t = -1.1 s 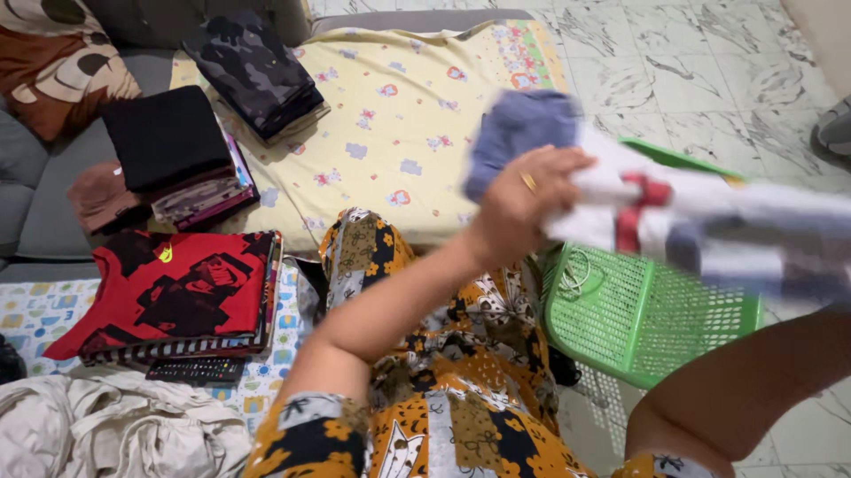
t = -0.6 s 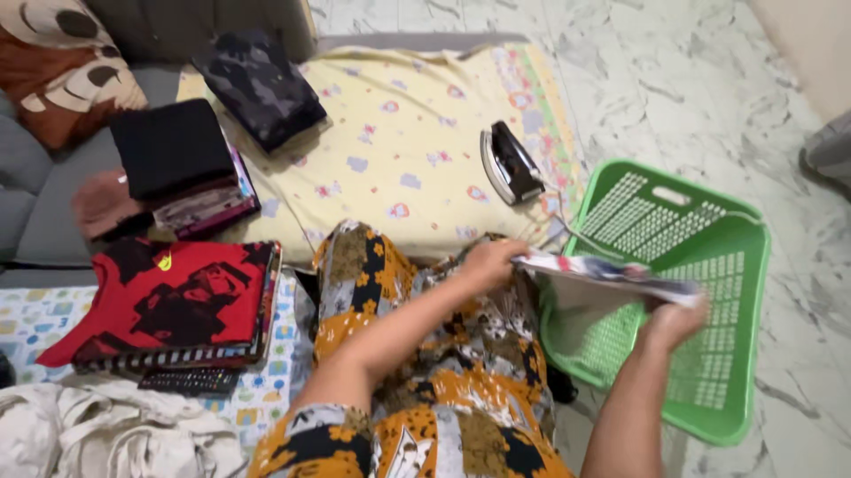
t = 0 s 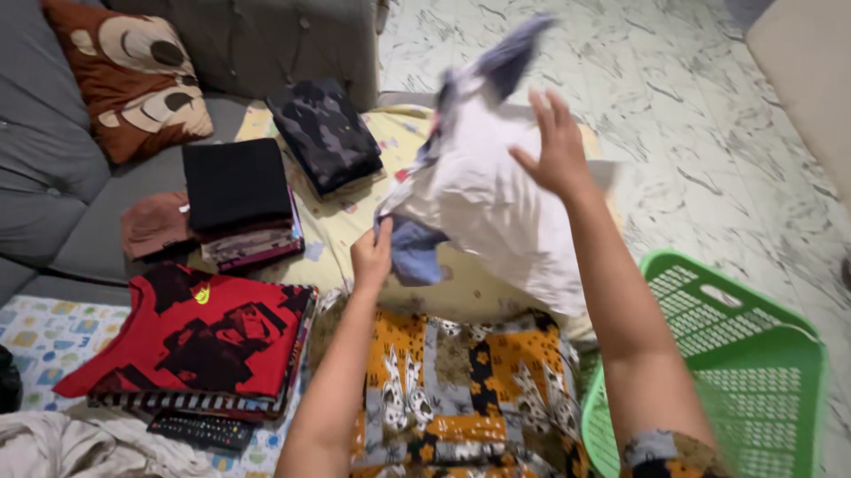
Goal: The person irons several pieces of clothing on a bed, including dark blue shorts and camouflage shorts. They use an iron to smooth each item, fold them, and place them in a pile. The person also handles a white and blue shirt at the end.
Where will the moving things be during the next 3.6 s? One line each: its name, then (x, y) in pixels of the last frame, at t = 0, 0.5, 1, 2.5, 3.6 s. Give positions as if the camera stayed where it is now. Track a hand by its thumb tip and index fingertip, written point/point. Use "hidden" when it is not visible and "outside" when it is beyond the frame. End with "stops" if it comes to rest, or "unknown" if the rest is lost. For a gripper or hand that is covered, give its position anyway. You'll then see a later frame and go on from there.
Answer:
white T-shirt with blue sleeves: (485, 186) (443, 205) (447, 207) (496, 245) (463, 214)
black and silver clothes iron: (562, 235) (556, 233) (587, 224) hidden (589, 211)
left hand: (388, 224)/(390, 234) (378, 250)/(359, 250) (377, 259)/(358, 251) (361, 163)/(385, 163) (385, 260)/(359, 246)
right hand: (515, 153)/(538, 98) (566, 225)/(574, 213) (599, 214)/(614, 205) (643, 186)/(617, 188) (601, 233)/(612, 226)

